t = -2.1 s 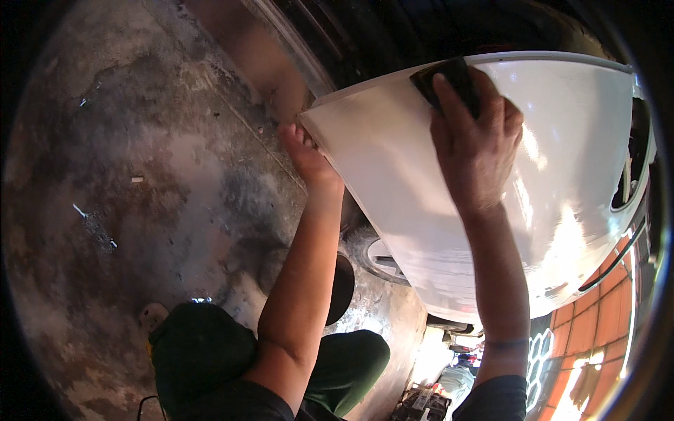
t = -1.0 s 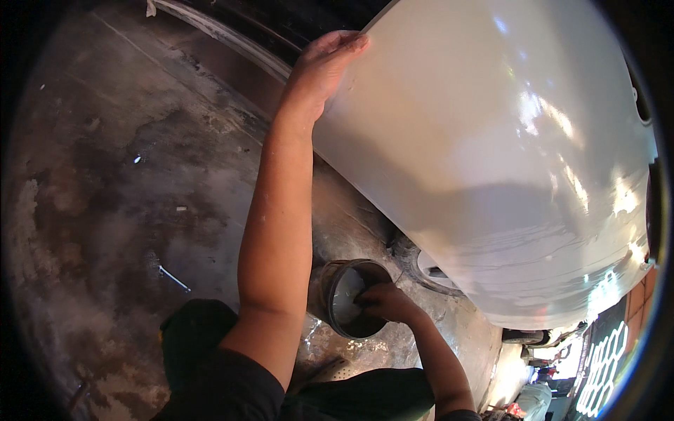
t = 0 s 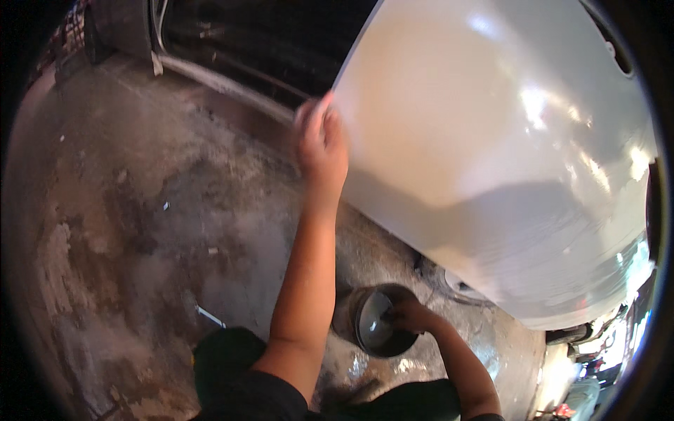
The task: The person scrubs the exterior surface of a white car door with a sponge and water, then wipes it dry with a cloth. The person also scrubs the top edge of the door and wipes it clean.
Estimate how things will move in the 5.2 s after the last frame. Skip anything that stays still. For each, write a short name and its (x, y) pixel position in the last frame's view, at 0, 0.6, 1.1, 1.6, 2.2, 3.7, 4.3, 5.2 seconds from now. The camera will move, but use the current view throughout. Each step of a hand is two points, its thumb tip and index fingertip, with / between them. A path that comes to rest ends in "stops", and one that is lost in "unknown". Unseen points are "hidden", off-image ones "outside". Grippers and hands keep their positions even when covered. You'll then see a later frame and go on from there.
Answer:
small dark sanding sponge: (390, 316) (385, 310) (386, 311) (366, 305) (392, 290) (308, 175) (334, 137) (316, 170)
left hand: (333, 114)/(330, 94) (305, 150)/(309, 141) (296, 166)/(300, 156) (310, 194)/(300, 185) (419, 263)/(408, 269) (315, 171)/(299, 157) (335, 131)/(329, 126) (334, 161)/(302, 155)
right hand: (394, 325)/(387, 315) (389, 320)/(382, 309) (391, 321)/(384, 309) (360, 319)/(364, 307) (397, 300)/(393, 289) (408, 280)/(415, 271) stops

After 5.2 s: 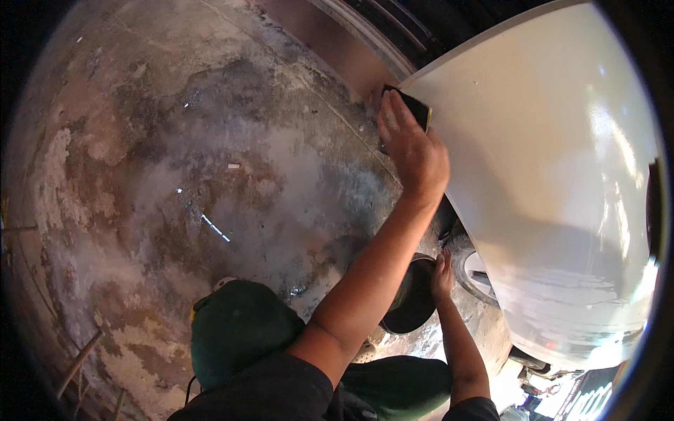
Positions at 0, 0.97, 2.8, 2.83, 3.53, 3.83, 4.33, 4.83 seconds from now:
small dark sanding sponge: (406, 112) (399, 97) hidden hidden hidden (404, 166) (405, 167) (403, 172)
left hand: (433, 110)/(393, 86) (442, 89)/(406, 78) (439, 163)/(432, 157) (439, 163)/(433, 157) (412, 155)/(412, 155) (407, 161)/(409, 161) (406, 162)/(409, 159) (403, 166)/(410, 163)
right hand: (440, 255)/(447, 246) (438, 256)/(444, 247) (405, 118)/(401, 106) (405, 118)/(402, 106) (558, 52)/(530, 27) unknown

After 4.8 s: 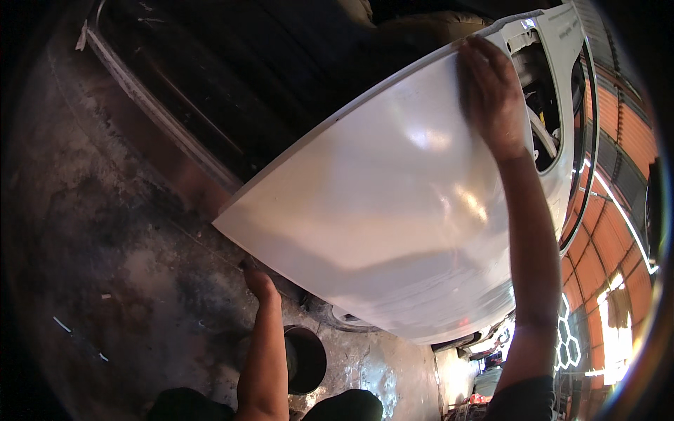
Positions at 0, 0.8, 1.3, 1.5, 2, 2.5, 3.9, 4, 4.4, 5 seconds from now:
small dark sanding sponge: (247, 265) (270, 287) (279, 330) hidden hidden hidden hidden hidden hidden hidden
long black sanding block: hidden hidden hidden hidden hidden (314, 386) (544, 369) (550, 364) (550, 372) (543, 401)
black sandpaper sheet: hidden hidden hidden hidden hidden (320, 334) (533, 365) (549, 358) (550, 369) (542, 394)
left hand: (246, 261)/(251, 255) (262, 277)/(265, 276) (276, 337)/(272, 332) (273, 340)/(273, 334) (234, 339)/(226, 335) (312, 353)/(301, 350) (543, 341)/(522, 361) (551, 343)/(533, 359) (548, 354)/(534, 370) (544, 390)/(531, 397)
right hand: (470, 70)/(462, 45) (286, 315)/(281, 301) (281, 354)/(275, 350) (250, 367)/(248, 357) (254, 368)/(249, 358) (314, 366)/(300, 384) (548, 374)/(542, 368) (553, 370)/(549, 363) (553, 371)/(549, 367) (546, 401)/(538, 399)

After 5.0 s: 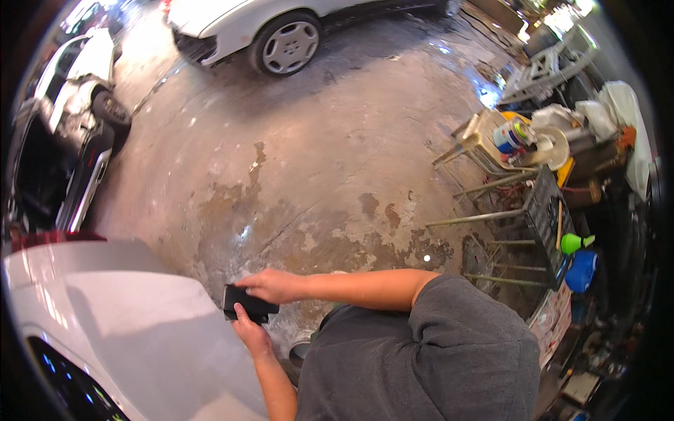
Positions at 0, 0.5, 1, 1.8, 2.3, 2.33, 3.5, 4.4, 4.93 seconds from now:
long black sanding block: (253, 299) (215, 262) (132, 301) (46, 342) (147, 360) (150, 359) hidden (392, 227) (464, 177)
black sandpaper sheet: (242, 305) (214, 263) (131, 302) (46, 342) (148, 362) (151, 361) hidden (394, 227) (466, 177)
left hand: (236, 305)/(240, 294) (224, 284)/(231, 277) (160, 344)/(159, 339) (112, 388)/(108, 390) (152, 339)/(156, 341) (154, 337)/(158, 340) (259, 367)/(275, 374) (298, 85)/(296, 87) (378, 84)/(374, 86)
right hand: (251, 297)/(239, 284) (230, 269)/(212, 247) (319, 249)/(314, 235) (52, 339)/(42, 340) (142, 349)/(148, 368) (145, 349)/(150, 367) (200, 240)/(201, 252) (393, 216)/(387, 238) (468, 167)/(461, 182)

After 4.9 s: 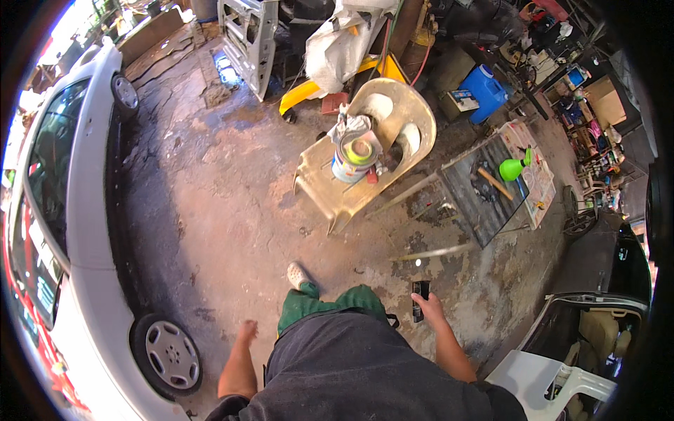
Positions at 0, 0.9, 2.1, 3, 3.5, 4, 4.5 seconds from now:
long black sanding block: (420, 300) (427, 109) (464, 31) outside outside (320, 70) (326, 81)
black sandpaper sheet: (420, 297) (428, 106) (463, 27) outside outside (322, 68) (328, 80)
tan plastic chair with paint can and supplies: (363, 153) (368, 149) (384, 67) (327, 23) (274, 55) (283, 98) (292, 103)
left hand: (256, 320)/(257, 322) (310, 214)/(308, 221) (271, 139)/(288, 145) (214, 87)/(237, 96) (175, 108)/(193, 112) (222, 131)/(232, 142) (241, 134)/(244, 146)
right hand: (414, 295)/(420, 300) (425, 103)/(425, 106) (462, 20)/(469, 25) outside outside (314, 68)/(322, 71) (318, 82)/(330, 80)

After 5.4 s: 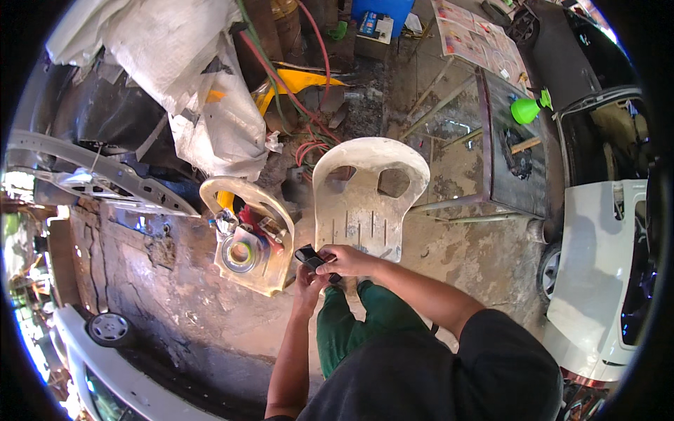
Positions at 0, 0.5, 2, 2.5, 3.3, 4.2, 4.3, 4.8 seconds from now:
long black sanding block: (315, 262) (288, 361) hidden hidden (532, 225) (581, 257) (583, 270) (575, 262)
black sandpaper sheet: (312, 259) (285, 358) hidden hidden (533, 223) (582, 256) (583, 270) (575, 263)
white slotted plastic chair: (364, 205) (360, 216) (464, 352) (533, 299) (539, 322) (544, 322) (552, 321) (552, 321)
left hand: (326, 277)/(318, 264) (296, 365)/(285, 364) (437, 303)/(431, 287) (439, 306)/(433, 299) (532, 229)/(530, 220) (582, 259)/(579, 254) (585, 271)/(580, 268) (576, 261)/(571, 262)
right hand: (318, 271)/(319, 260) (383, 167)/(388, 147) (507, 358)/(509, 347) (552, 331)/(549, 334) (540, 328)/(534, 335) (539, 353)/(540, 362) (555, 328)/(552, 336) (580, 263)/(573, 265)

